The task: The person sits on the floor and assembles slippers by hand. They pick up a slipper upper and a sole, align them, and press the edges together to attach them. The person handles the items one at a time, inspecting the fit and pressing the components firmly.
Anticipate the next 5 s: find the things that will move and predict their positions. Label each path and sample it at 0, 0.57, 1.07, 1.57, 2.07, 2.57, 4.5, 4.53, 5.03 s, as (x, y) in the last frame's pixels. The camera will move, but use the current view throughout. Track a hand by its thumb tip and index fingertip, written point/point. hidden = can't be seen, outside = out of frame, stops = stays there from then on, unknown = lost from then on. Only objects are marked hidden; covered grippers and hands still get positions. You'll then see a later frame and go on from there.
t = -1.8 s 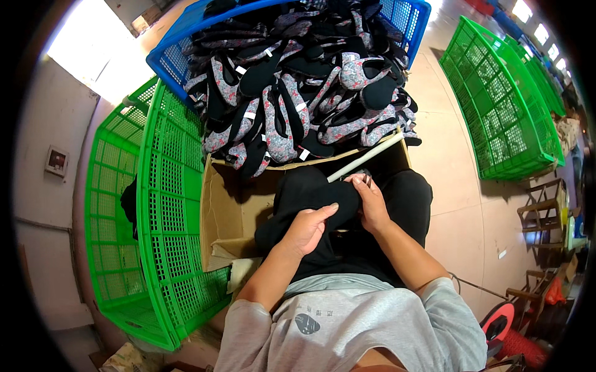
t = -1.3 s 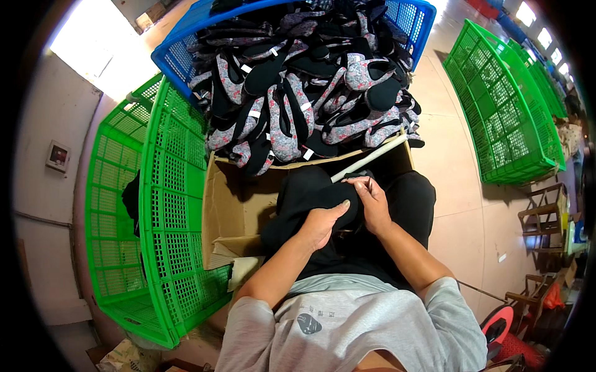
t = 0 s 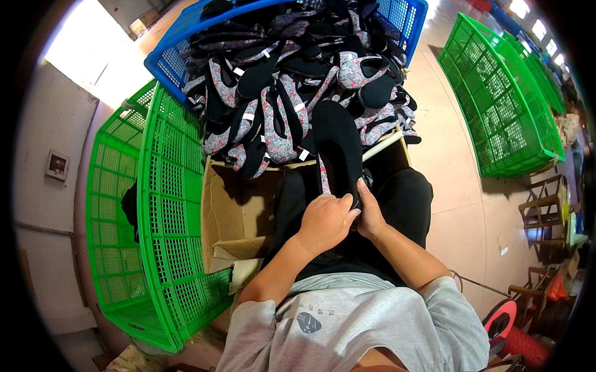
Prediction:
black slipper with floral lining: (338, 156) (335, 158) (346, 161) (311, 198) (304, 192) (310, 192) (131, 172) stops
small dark thread snips: hidden hidden hidden hidden (358, 226) (358, 224) (352, 195) (352, 195) (346, 198)
left hand: (357, 213)/(344, 210) (363, 218)/(350, 212) (345, 198)/(340, 184) (246, 180)/(259, 152) (243, 176)/(244, 171) (245, 174)/(250, 169) (268, 167)/(267, 162) (270, 166)/(268, 162) (283, 152)/(266, 149)
right hand: (361, 178)/(340, 187) (359, 179)/(346, 188) (367, 172)/(344, 182) (343, 194)/(320, 220) (354, 179)/(343, 192) (358, 180)/(350, 189) (353, 185)/(348, 185) (352, 185)/(347, 185) (346, 190)/(342, 188)

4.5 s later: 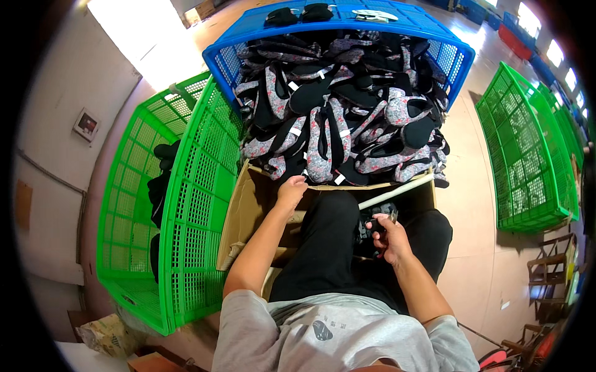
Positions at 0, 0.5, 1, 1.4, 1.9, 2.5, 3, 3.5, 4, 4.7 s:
inside-out floral slipper: (319, 146) (320, 147) (324, 158) (329, 248) (322, 255) (336, 254) (341, 255) (341, 257) (340, 260) (335, 262)
small dark thread snips: (379, 226) (373, 227) (378, 226) (381, 220) (371, 227) (371, 228) (378, 225) (368, 243) (352, 245) (351, 240)
left hand: (307, 183)/(305, 178) (320, 172)/(303, 166) (302, 181)/(304, 169) (287, 270)/(291, 251) (297, 239)/(300, 230) (344, 235)/(342, 233) stops
right hand: (382, 217)/(377, 216) (375, 220)/(372, 218) (380, 218)/(377, 216) (375, 219)/(375, 214) (361, 235)/(363, 225) (361, 236)/(363, 224) (374, 224)/(370, 218) (378, 235)/(363, 235) (357, 245)/(352, 242) (349, 248)/(357, 238)

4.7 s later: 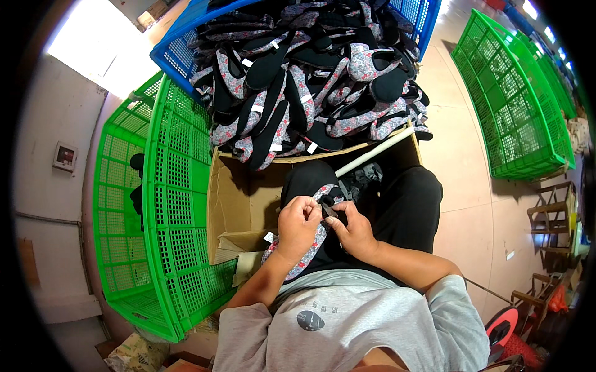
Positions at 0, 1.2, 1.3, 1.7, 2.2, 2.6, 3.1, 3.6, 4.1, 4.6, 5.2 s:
inside-out floral slipper: (310, 242) (308, 242) (308, 242) (308, 242) (300, 245) (298, 240) (297, 235) (304, 238) (311, 238) stops
small dark thread snips: (330, 212) (334, 217) (333, 217) (334, 217) (327, 223) (327, 224) (330, 226) (338, 214) stops
left hand: (317, 207)/(316, 209) (323, 211)/(320, 211) (324, 210)/(321, 212) (325, 211)/(322, 212) (325, 189)/(323, 187) (353, 175)/(353, 171) (315, 190)/(324, 182) (316, 202)/(330, 196) (321, 202)/(329, 194) stops
right hand: (329, 220)/(337, 209) (329, 220)/(335, 212) (330, 221)/(334, 212) (329, 220)/(334, 212) (324, 231)/(329, 215) (322, 234)/(328, 216) (325, 235)/(329, 219) (336, 223)/(339, 210) (335, 220)/(340, 207) stops

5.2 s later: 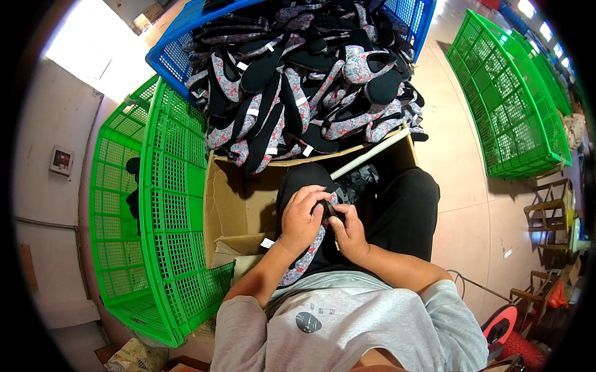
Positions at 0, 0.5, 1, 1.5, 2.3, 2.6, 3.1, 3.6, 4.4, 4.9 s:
small dark thread snips: (333, 213) (333, 212) (344, 201) (352, 197) (350, 198) (351, 197) (343, 195) stops
left hand: (320, 206)/(327, 196) (320, 206)/(327, 196) (319, 206)/(317, 182) (326, 210)/(322, 189) (333, 201)/(337, 187) (335, 201)/(335, 196) (329, 192)/(328, 188) stops
right hand: (331, 219)/(335, 208) (331, 218)/(334, 209) (334, 205)/(338, 194) (339, 199)/(344, 198) (339, 197)/(342, 199) (341, 198)/(342, 199) (343, 202)/(343, 200) (340, 205)/(343, 199) stops

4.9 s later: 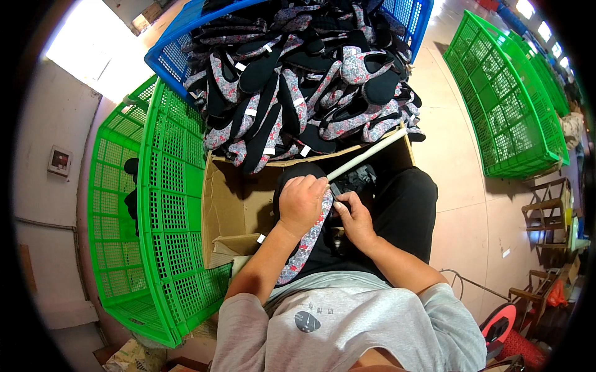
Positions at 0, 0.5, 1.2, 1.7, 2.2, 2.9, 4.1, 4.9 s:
inside-out floral slipper: (308, 237) (304, 236) (302, 237) (300, 239) (300, 243) stops
small dark thread snips: (340, 199) (347, 199) (350, 193) (359, 191) (353, 197) (335, 208) (331, 206) (331, 204)
left hand: (327, 187)/(325, 184) (312, 172)/(309, 159) (320, 189)/(322, 187) (335, 200)/(334, 198) (331, 202)/(326, 201) (322, 190)/(319, 194) (328, 192)/(326, 196) (328, 192)/(327, 196)
right hand: (336, 205)/(338, 201) (342, 204)/(344, 193) (338, 192)/(337, 188) (347, 189)/(347, 183) (341, 195)/(341, 192) (338, 208)/(335, 210) (333, 207)/(334, 210) (334, 204)/(335, 210)

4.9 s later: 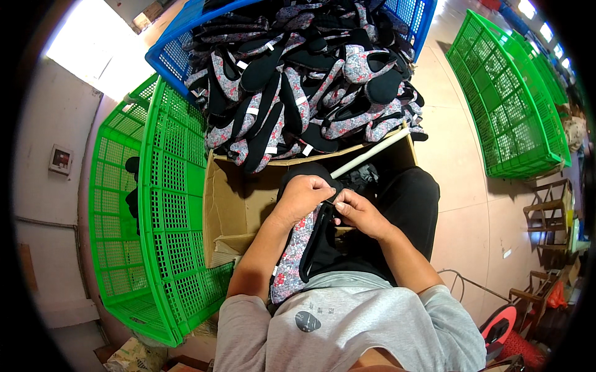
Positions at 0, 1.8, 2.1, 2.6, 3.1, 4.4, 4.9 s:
inside-out floral slipper: (299, 244) (298, 241) (299, 241) (300, 253) (305, 255) (306, 256) (307, 250)
small dark thread snips: (333, 205) (341, 195) (341, 196) (341, 192) (333, 205) (336, 198) (344, 191)
left hand: (330, 192)/(330, 196) (317, 181)/(323, 174) (318, 183)/(322, 177) (324, 221)/(317, 205) (316, 217)/(312, 212) (317, 217)/(316, 214) (317, 214)/(313, 208)
right hand: (337, 204)/(337, 211) (344, 195)/(341, 201) (345, 196)/(340, 199) (347, 193)/(339, 195) (336, 206)/(329, 204) (328, 205)/(323, 199) (336, 193)/(337, 195)

